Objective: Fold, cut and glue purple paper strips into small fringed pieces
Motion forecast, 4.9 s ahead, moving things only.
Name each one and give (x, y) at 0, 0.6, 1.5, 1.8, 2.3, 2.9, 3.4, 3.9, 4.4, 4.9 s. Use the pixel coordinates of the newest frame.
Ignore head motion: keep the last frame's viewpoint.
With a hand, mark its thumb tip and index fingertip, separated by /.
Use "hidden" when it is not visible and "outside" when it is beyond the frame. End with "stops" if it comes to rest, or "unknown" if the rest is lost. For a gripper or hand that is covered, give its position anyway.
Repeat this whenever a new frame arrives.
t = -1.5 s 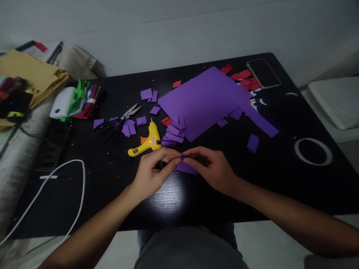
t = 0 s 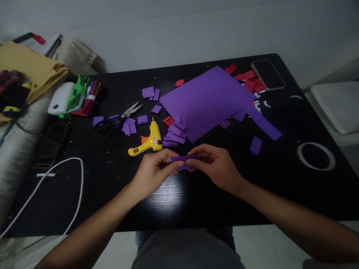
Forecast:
folded purple paper strip: (184, 161) (183, 156) (185, 160) (184, 158) (182, 162) (187, 165) (193, 151) (199, 144) (202, 142) (201, 147)
black-handled scissors: (121, 120) (121, 120) (121, 120) (121, 120) (121, 120) (121, 120) (118, 120) (104, 113) (152, 160) (168, 164)
left hand: (183, 163)/(181, 162) (179, 152)/(174, 148) (184, 161)/(181, 155) (183, 159)/(180, 158) (182, 160)/(182, 159) (169, 154)/(172, 143) (113, 132)/(107, 127) (100, 133)/(99, 129) (155, 179)/(139, 178) (158, 175)/(154, 177)
right hand: (184, 162)/(188, 156) (188, 158)/(187, 151) (184, 162)/(188, 151) (184, 162)/(188, 152) (192, 152)/(187, 156) (190, 166)/(189, 165) (191, 153)/(191, 150) (197, 149)/(198, 142) (199, 146)/(200, 143) (198, 149)/(197, 144)

